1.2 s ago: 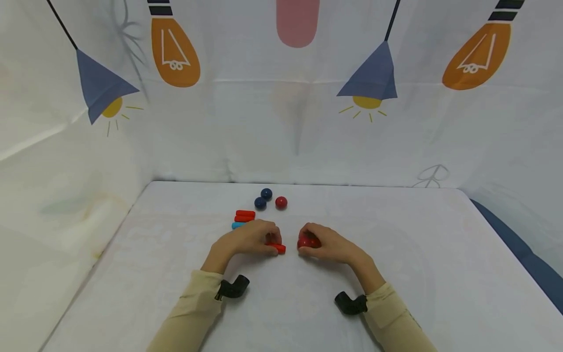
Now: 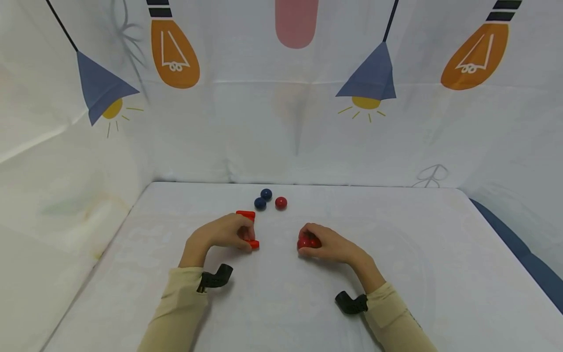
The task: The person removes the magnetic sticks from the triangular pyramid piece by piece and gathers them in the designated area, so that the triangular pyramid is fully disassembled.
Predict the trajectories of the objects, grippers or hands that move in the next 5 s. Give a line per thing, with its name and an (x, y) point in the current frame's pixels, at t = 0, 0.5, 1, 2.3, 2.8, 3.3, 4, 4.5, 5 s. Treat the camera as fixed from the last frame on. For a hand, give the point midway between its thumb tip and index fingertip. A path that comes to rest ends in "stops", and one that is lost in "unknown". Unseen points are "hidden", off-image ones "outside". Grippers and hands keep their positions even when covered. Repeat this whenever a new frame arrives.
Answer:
red magnetic stick: (252, 243) (245, 242) (243, 241) (237, 240) stops
red magnetic ball: (304, 242) (304, 241) (304, 242) (299, 238) (297, 208) (297, 201) (295, 204) stops
left hand: (249, 248) (243, 246) (237, 245) (302, 239) (300, 211) (298, 203) (296, 212) (309, 252) (308, 252)
right hand: (302, 248) (302, 249) (303, 249) (313, 254) (312, 256) (312, 255) (311, 254) stops

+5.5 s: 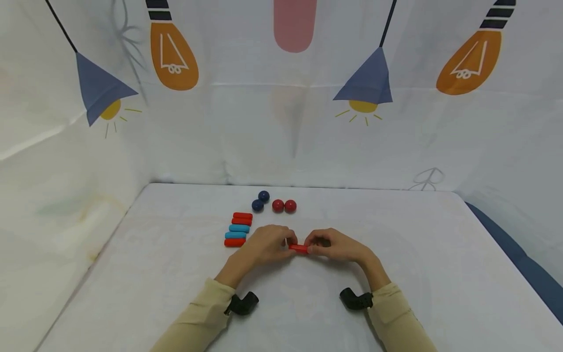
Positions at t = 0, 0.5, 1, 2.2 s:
red magnetic stick: (299, 248) (287, 245) (271, 243) (231, 251)
left hand: (296, 253) (283, 249) (264, 248) (220, 252)

